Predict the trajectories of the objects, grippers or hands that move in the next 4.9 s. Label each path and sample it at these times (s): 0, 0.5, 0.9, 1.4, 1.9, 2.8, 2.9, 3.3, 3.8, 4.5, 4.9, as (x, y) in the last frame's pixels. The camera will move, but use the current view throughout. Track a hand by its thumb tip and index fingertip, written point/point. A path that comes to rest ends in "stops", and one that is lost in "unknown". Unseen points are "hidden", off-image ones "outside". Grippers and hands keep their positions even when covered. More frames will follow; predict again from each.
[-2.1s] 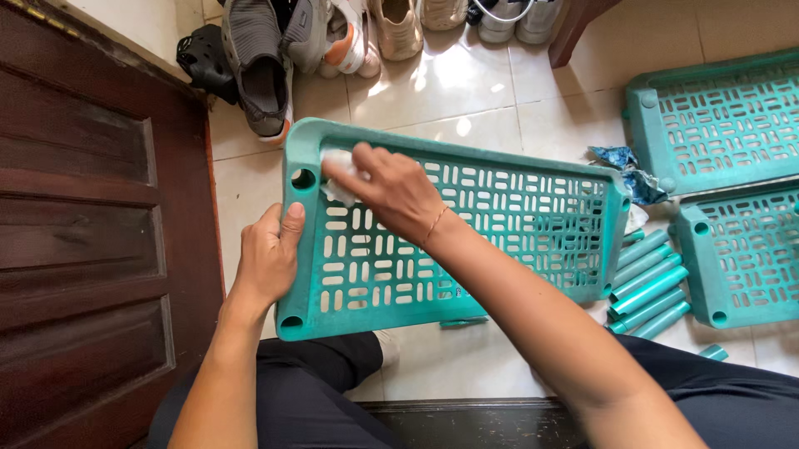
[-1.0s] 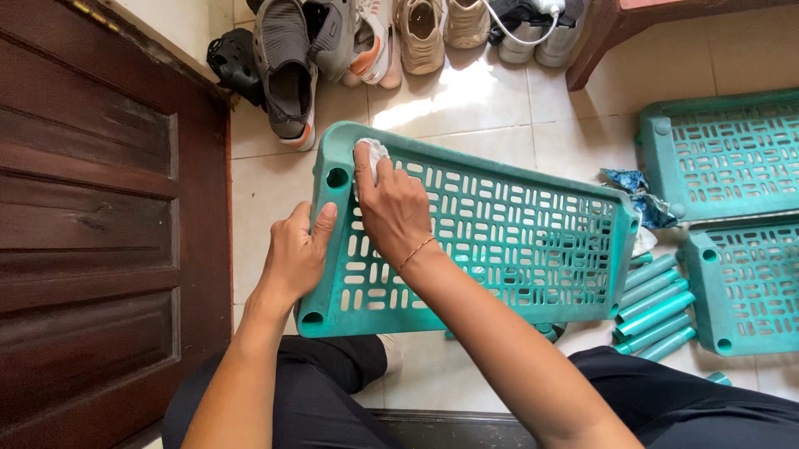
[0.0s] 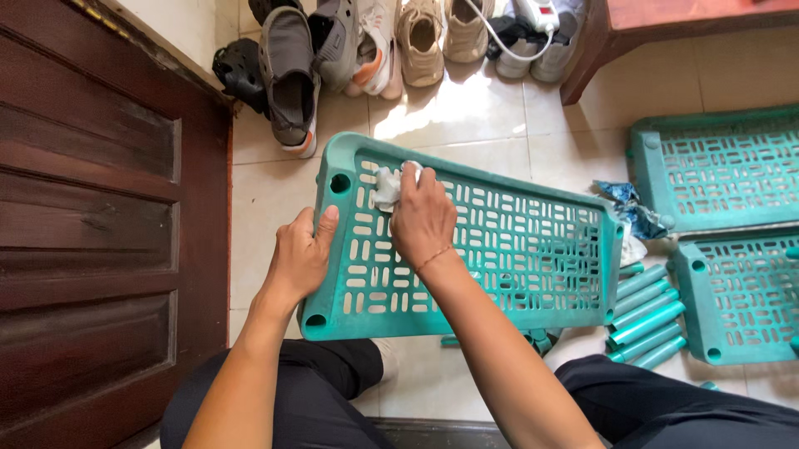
teal perforated plastic rack shelf: (478, 242) (487, 248) (494, 248) (494, 247) (475, 261) (469, 258) (468, 258) (476, 259) (470, 265) (473, 257) (466, 256)
white wet wipe: (391, 185) (378, 177) (379, 175) (380, 195) (492, 202) (571, 265) (545, 245) (397, 270) (406, 273) (456, 253) (528, 226)
left hand: (336, 208)/(323, 238) (334, 212)/(325, 233) (334, 209)/(326, 238) (345, 212)/(334, 230) (344, 213)/(333, 232) (350, 210)/(336, 232) (350, 209)/(336, 230) (352, 209)/(337, 227) (352, 208)/(338, 221) (345, 207)/(333, 224) (340, 203)/(331, 223)
right hand: (404, 196)/(406, 167) (390, 211)/(364, 167) (391, 197)/(371, 153) (370, 220)/(375, 178) (487, 207)/(488, 194) (575, 261)/(578, 259) (542, 247)/(543, 241) (406, 289)/(397, 281) (416, 290)/(411, 280) (456, 270)/(452, 264) (529, 235)/(529, 227)

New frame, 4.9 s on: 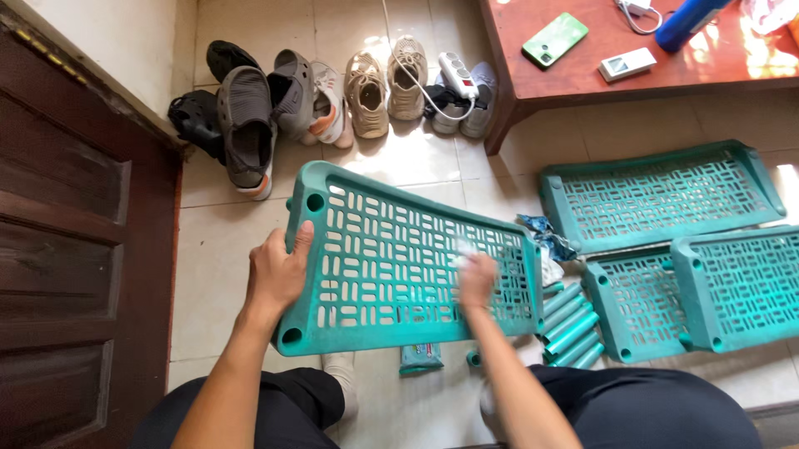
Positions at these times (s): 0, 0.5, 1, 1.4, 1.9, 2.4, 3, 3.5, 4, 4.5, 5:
teal perforated plastic rack shelf: (419, 268) (426, 271) (425, 262) (435, 265) (430, 278) (421, 283) (425, 349) (423, 278) (363, 298) (382, 260) (346, 289)
white wet wipe: (466, 252) (353, 241) (530, 295) (481, 270) (340, 303) (321, 216) (363, 218) (541, 108) (548, 159) (245, 296) (374, 169)
left hand: (310, 223)/(297, 247) (317, 227)/(298, 250) (333, 236)/(306, 245) (330, 219)/(320, 237) (299, 211)/(347, 219) (289, 226)/(358, 207) (318, 307)/(385, 303) (206, 432)/(163, 283) (325, 351)/(316, 322) (337, 325)/(319, 292) (327, 341)/(314, 313)
right hand: (467, 260)/(466, 253) (368, 269)/(360, 262) (528, 293)/(541, 290) (456, 265)/(454, 263) (326, 338)/(326, 327) (330, 211)/(330, 199) (394, 206)/(398, 196) (583, 57)/(573, 126) (563, 121)/(578, 139) (151, 431)/(148, 313) (352, 221)/(326, 151)

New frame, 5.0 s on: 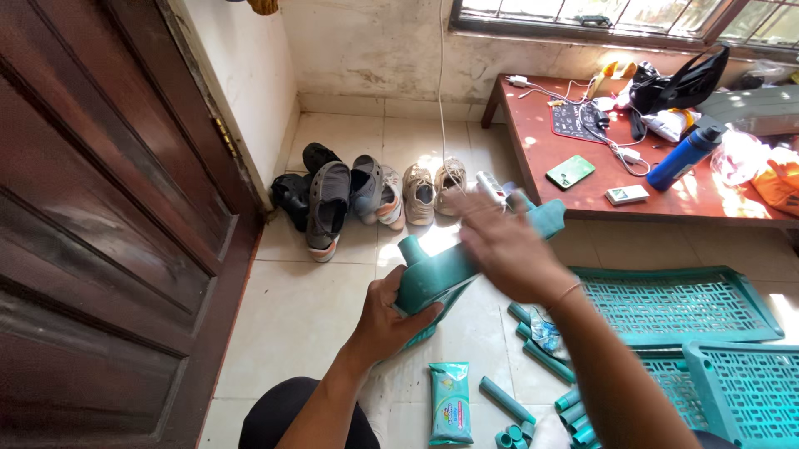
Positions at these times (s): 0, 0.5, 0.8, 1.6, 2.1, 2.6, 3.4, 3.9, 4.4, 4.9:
teal perforated plastic rack shelf: (456, 274) (451, 284) (441, 286) (430, 295) (448, 269) (434, 277) (450, 275) (483, 292) (454, 278) (452, 280)
white wet wipe: (481, 206) hidden hidden (413, 266) (357, 256) (489, 191) (495, 191) (418, 247) (478, 242) (486, 267)
left hand: (440, 307)/(431, 290) (426, 306)/(418, 287) (412, 309)/(409, 289) (403, 306)/(400, 290) (390, 296)/(389, 272) (388, 290)/(386, 260) (448, 242)/(445, 175) (397, 290)/(392, 248) (382, 279)/(380, 238) (367, 281)/(363, 240)
right hand: (465, 233)/(451, 195) (420, 256)/(411, 219) (412, 263)/(393, 228) (432, 255)/(430, 241) (368, 278)/(362, 240) (507, 184)/(496, 175) (505, 207)/(493, 193) (440, 251)/(431, 235) (458, 246)/(454, 233) (496, 253)/(488, 252)

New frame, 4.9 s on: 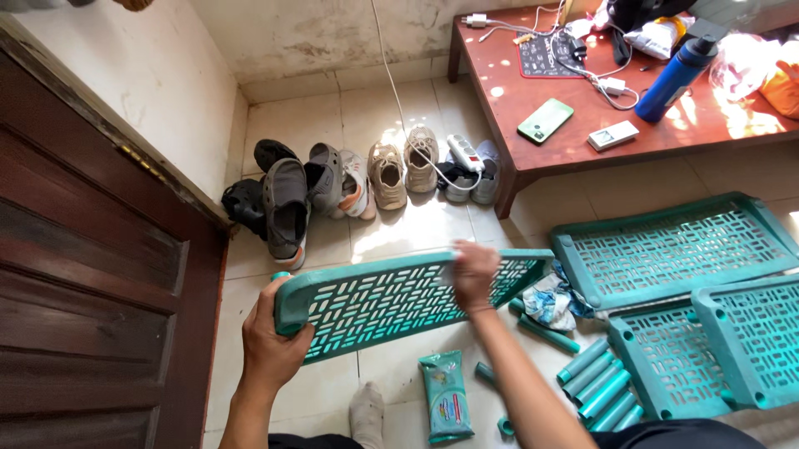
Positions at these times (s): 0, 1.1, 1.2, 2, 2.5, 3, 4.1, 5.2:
teal perforated plastic rack shelf: (406, 299) (408, 295) (404, 287) (378, 327) (400, 340) (424, 318) (406, 313) (405, 298)
white wet wipe: (452, 266) (483, 282) (469, 274) (446, 313) (583, 284) (432, 310) (433, 261) (330, 329)
left hand: (306, 320)/(289, 276) (276, 306)/(224, 258) (263, 312)/(158, 278) (375, 311)/(347, 305) (376, 320)/(346, 315) (390, 319)/(379, 290) (360, 334)/(362, 331) (354, 325)/(353, 328)
right hand: (460, 251)/(454, 246) (477, 268)/(487, 255) (462, 266)/(476, 252) (450, 282)/(429, 261) (596, 255)/(574, 233) (430, 286)/(421, 265) (456, 250)/(431, 214) (351, 325)/(344, 298)

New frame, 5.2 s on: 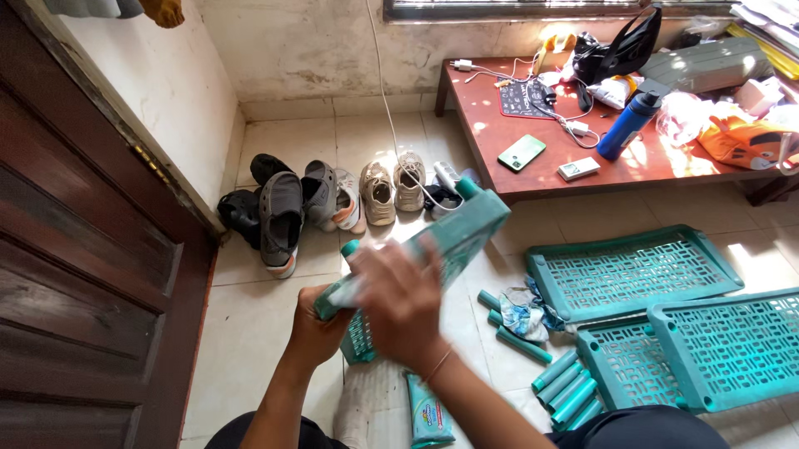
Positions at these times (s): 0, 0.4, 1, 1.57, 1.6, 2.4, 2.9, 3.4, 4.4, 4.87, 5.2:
teal perforated plastic rack shelf: (406, 281) (409, 296) (406, 278) (422, 276) (425, 274) (428, 269) (420, 267) (409, 251) (409, 264) (412, 297) (412, 305)
white wet wipe: (348, 291) (481, 236) (494, 202) (478, 230) (472, 232) (407, 272) (499, 248) (313, 270) (423, 211) (402, 295) (416, 314)
left hand: (359, 302)/(358, 305) (367, 310)/(371, 308) (451, 248)/(441, 213) (405, 282)/(380, 246) (401, 284)/(375, 250) (345, 307)/(319, 309) (338, 306)/(314, 305) (336, 296)/(321, 284) (373, 310)/(353, 300) (396, 337)/(381, 324) (396, 338)/(385, 331)
right hand: (368, 287)/(361, 266) (488, 234)/(476, 208) (507, 208)/(504, 194) (484, 250)/(467, 227) (484, 247)/(469, 221) (420, 282)/(416, 258) (496, 245)/(492, 238) (331, 290)/(334, 243) (436, 212)/(428, 225) (407, 288)/(403, 282) (406, 307)/(435, 311)

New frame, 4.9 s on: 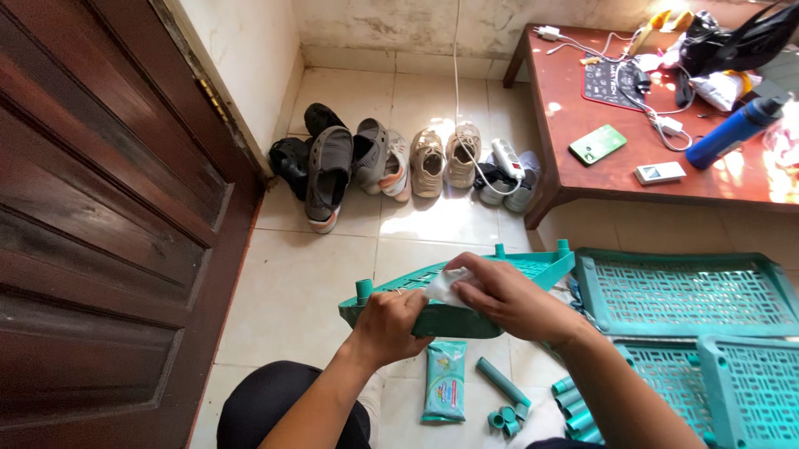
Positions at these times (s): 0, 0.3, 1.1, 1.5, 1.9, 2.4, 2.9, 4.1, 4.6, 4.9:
teal perforated plastic rack shelf: (456, 289) (453, 296) (458, 264) (468, 272) (458, 269) (456, 274) (455, 285) (458, 289) (461, 290) (542, 254)
white wet wipe: (447, 287) (456, 307) (432, 322) (421, 330) (475, 319) (423, 212) (431, 217) (519, 268) (490, 304) hidden
left hand: (430, 324)/(418, 309) (430, 325)/(421, 317) (385, 250)/(388, 241) (417, 283)/(415, 260) (419, 291)/(414, 258) (431, 295)/(417, 261) (426, 302)/(414, 263) (411, 325)/(424, 279) (324, 332)/(340, 279) (375, 273)/(374, 236)
right hand: (454, 282)/(450, 273) (447, 298)/(477, 307) (436, 291)/(448, 307) (422, 344)/(430, 347) (487, 306)/(471, 309) (440, 229)/(441, 204) (448, 230)/(453, 236) (540, 237)/(505, 252) (500, 276)/(498, 282) (483, 292)/(511, 286)

